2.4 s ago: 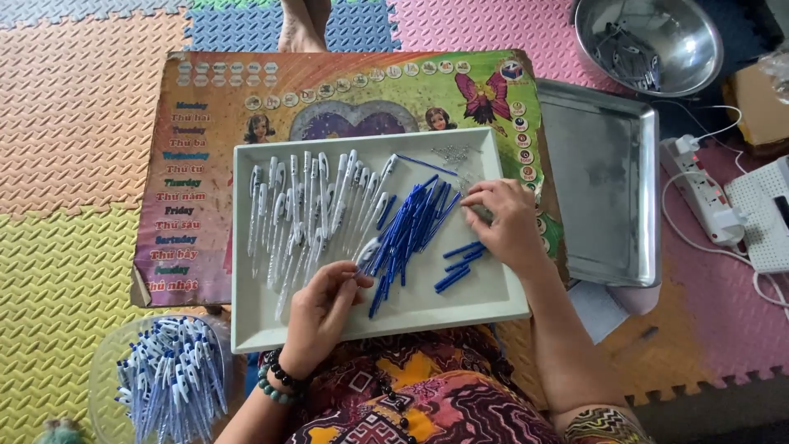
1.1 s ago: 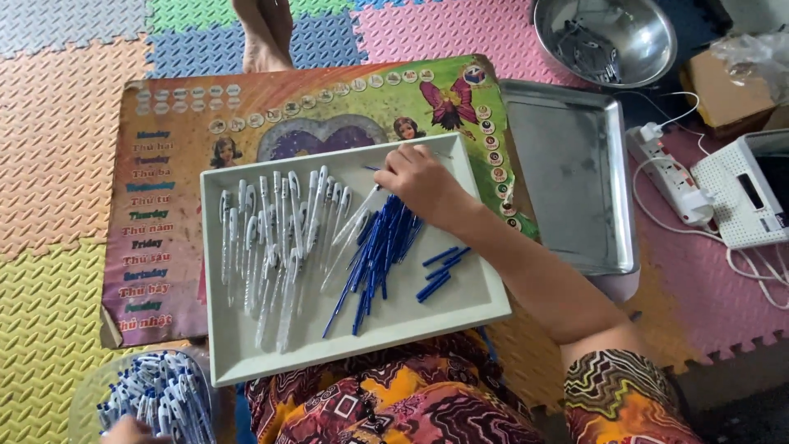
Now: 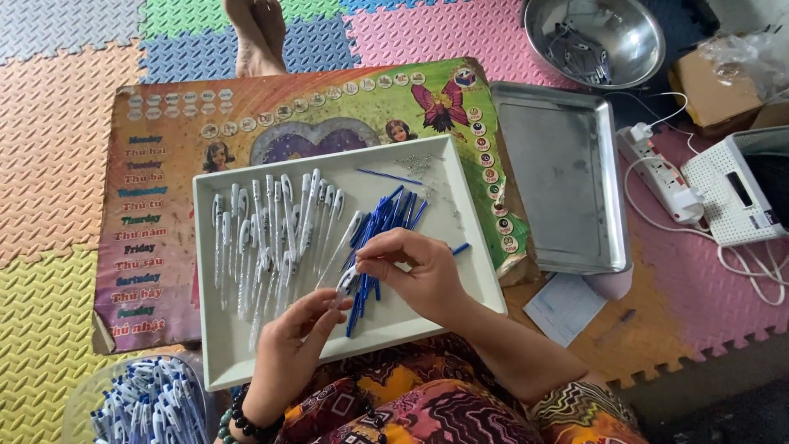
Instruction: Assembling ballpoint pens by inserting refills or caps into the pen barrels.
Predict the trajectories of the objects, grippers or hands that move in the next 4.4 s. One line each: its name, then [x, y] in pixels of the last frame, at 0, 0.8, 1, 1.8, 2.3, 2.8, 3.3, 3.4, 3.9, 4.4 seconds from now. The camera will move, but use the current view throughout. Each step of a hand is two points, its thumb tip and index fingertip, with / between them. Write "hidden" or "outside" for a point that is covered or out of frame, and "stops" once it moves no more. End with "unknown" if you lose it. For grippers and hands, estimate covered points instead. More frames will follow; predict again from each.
clear pen barrel with white clip: [344, 286] [329, 280] [317, 277] [314, 271] [318, 274] [323, 278] [325, 279] [326, 277] [334, 284] [334, 283]
thin blue ink refill: [390, 176] [390, 176] [382, 178] [365, 225] [360, 239] hidden hidden hidden hidden hidden
short blue pen plunger: hidden hidden hidden hidden hidden hidden hidden [414, 224] [366, 257] [367, 261]
left hand: [336, 315]/[338, 294] [329, 312]/[324, 288] [319, 304]/[315, 282] [314, 297]/[313, 275] [318, 297]/[316, 277] [319, 302]/[321, 280] [320, 303]/[319, 282] [319, 304]/[321, 283] [326, 305]/[329, 286] [323, 305]/[329, 288]
right hand: [361, 267]/[360, 256] [395, 234]/[387, 222] [413, 177]/[413, 173] [407, 214]/[404, 212] [405, 222]/[399, 218] [356, 252]/[333, 254] [401, 239]/[405, 235] [399, 240]/[403, 234] [378, 254]/[370, 250] [378, 258]/[372, 253]

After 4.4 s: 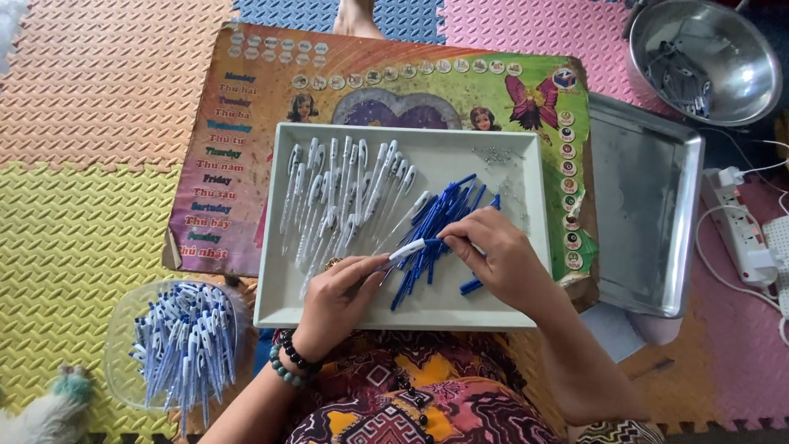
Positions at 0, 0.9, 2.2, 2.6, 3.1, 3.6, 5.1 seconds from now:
clear pen barrel with white clip: [398, 254] [397, 252] [398, 253] [399, 255] [400, 258] [348, 252] hidden
left hand: [379, 273]/[389, 258] [377, 272]/[387, 257] [376, 270]/[381, 261] [377, 270]/[383, 265] [378, 272]/[384, 266] [328, 284]/[325, 251] [359, 201]/[357, 193]
right hand: [447, 240]/[440, 234] [441, 233]/[443, 218] [429, 238]/[426, 241] [428, 240]/[433, 248] [427, 236]/[439, 257] [503, 202]/[500, 188] [518, 193]/[519, 186]

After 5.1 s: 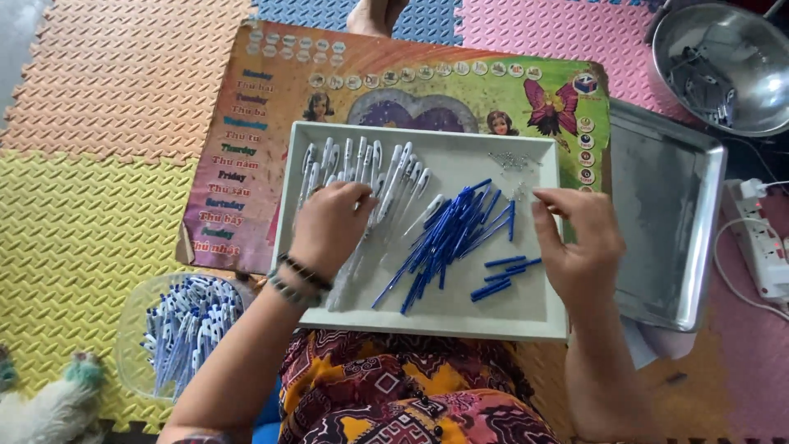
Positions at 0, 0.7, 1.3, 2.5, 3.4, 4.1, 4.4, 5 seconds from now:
clear pen barrel with white clip: [366, 210] [426, 245] [434, 262] [402, 240] [408, 247] [413, 253] stops
thin blue ink refill: hidden hidden hidden [485, 238] [472, 244] [475, 231] [463, 234] hidden
left hand: [373, 202]/[371, 194] [400, 272]/[411, 257] [407, 285]/[418, 269] [386, 274]/[398, 247] [380, 276]/[399, 257] [382, 278]/[405, 259] stops
right hand: [536, 201]/[538, 194] [478, 230]/[491, 218] [465, 239]/[467, 233] [502, 204]/[502, 202] [487, 233]/[489, 228] [492, 234]/[489, 230] [488, 235]/[484, 228] [453, 240]/[436, 225]

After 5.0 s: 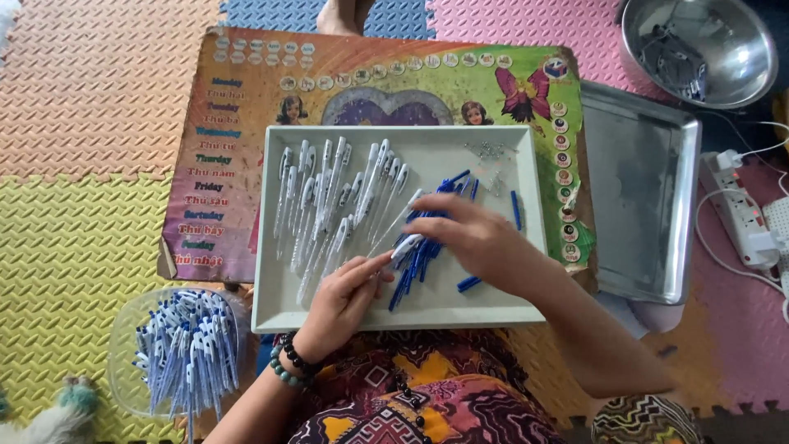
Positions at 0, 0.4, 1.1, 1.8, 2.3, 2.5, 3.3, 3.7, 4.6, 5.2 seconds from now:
clear pen barrel with white clip: [399, 253] [390, 247] [399, 254] [398, 254] [398, 252] [398, 251] [399, 253] [165, 264] hidden hidden
thin blue ink refill: hidden hidden hidden hidden hidden hidden hidden [479, 232] [476, 236] [488, 212]
short blue pen plunger: hidden [453, 226] [440, 218] [427, 226] [426, 227] [421, 229] [420, 235] [161, 245] hidden hidden
left hand: [370, 277]/[393, 253] [365, 274]/[383, 251] [371, 277]/[391, 254] [375, 278]/[388, 251] [377, 276]/[388, 251] [377, 276]/[388, 251] [377, 279]/[387, 258] [182, 287]/[171, 268] [142, 285]/[126, 291] [364, 208]/[357, 202]
right hand: [433, 233]/[414, 219] [457, 225]/[457, 221] [447, 223]/[442, 194] [443, 219]/[439, 199] [436, 227]/[428, 211] [432, 229]/[421, 221] [425, 234]/[417, 230] [528, 191]/[531, 183] [487, 230]/[486, 225] [505, 218]/[517, 207]

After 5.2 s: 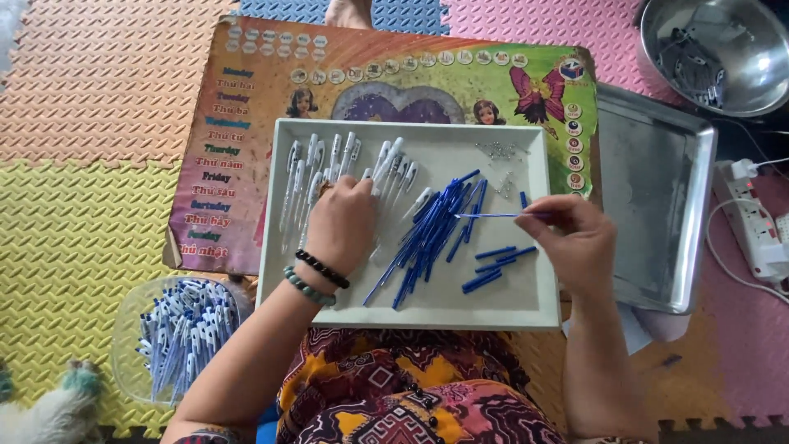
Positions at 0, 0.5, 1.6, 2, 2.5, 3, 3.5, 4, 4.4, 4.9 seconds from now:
clear pen barrel with white clip: [364, 185] [419, 239] [408, 240] [408, 240] [413, 249] stops
thin blue ink refill: [499, 215] [507, 205] hidden hidden hidden hidden [479, 208] hidden hidden hidden
short blue pen plunger: hidden hidden hidden hidden hidden hidden hidden hidden [480, 195] [454, 208]
left hand: [372, 205]/[366, 198] [393, 273]/[402, 257] [396, 274]/[399, 250] [398, 276]/[398, 253] [399, 280]/[403, 258] stops
right hand: [516, 221]/[529, 210] [542, 192]/[533, 192] [502, 201]/[499, 188] [505, 203]/[501, 192] [449, 220]/[451, 211] [520, 189]/[490, 178] [518, 183]/[489, 167] [513, 187]/[515, 183] [482, 204]/[484, 198] [455, 213]/[461, 183]

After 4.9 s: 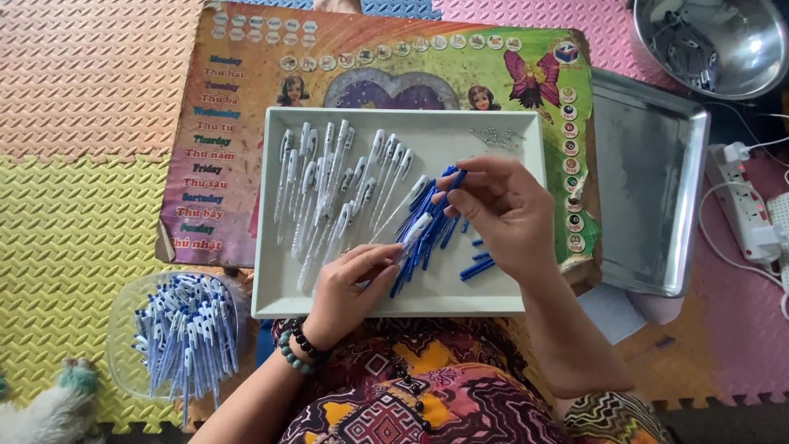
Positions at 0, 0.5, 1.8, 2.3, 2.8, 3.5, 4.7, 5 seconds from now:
clear pen barrel with white clip: [412, 236] [413, 235] [411, 232] [414, 233] [187, 298] hidden hidden hidden
short blue pen plunger: [450, 191] [441, 203] [435, 206] [436, 208] [182, 269] hidden hidden hidden
left hand: [396, 268]/[400, 245] [394, 266]/[400, 245] [390, 262]/[395, 242] [390, 264]/[397, 247] [199, 335]/[195, 331] [168, 267]/[156, 269] [388, 260]/[398, 241] [389, 261]/[395, 238]
right hand: [451, 196]/[457, 165] [455, 193]/[451, 179] [436, 207]/[435, 202] [440, 208]/[434, 202] [531, 147]/[532, 138] [506, 162]/[508, 160] [447, 207]/[450, 192] [440, 214]/[439, 202]

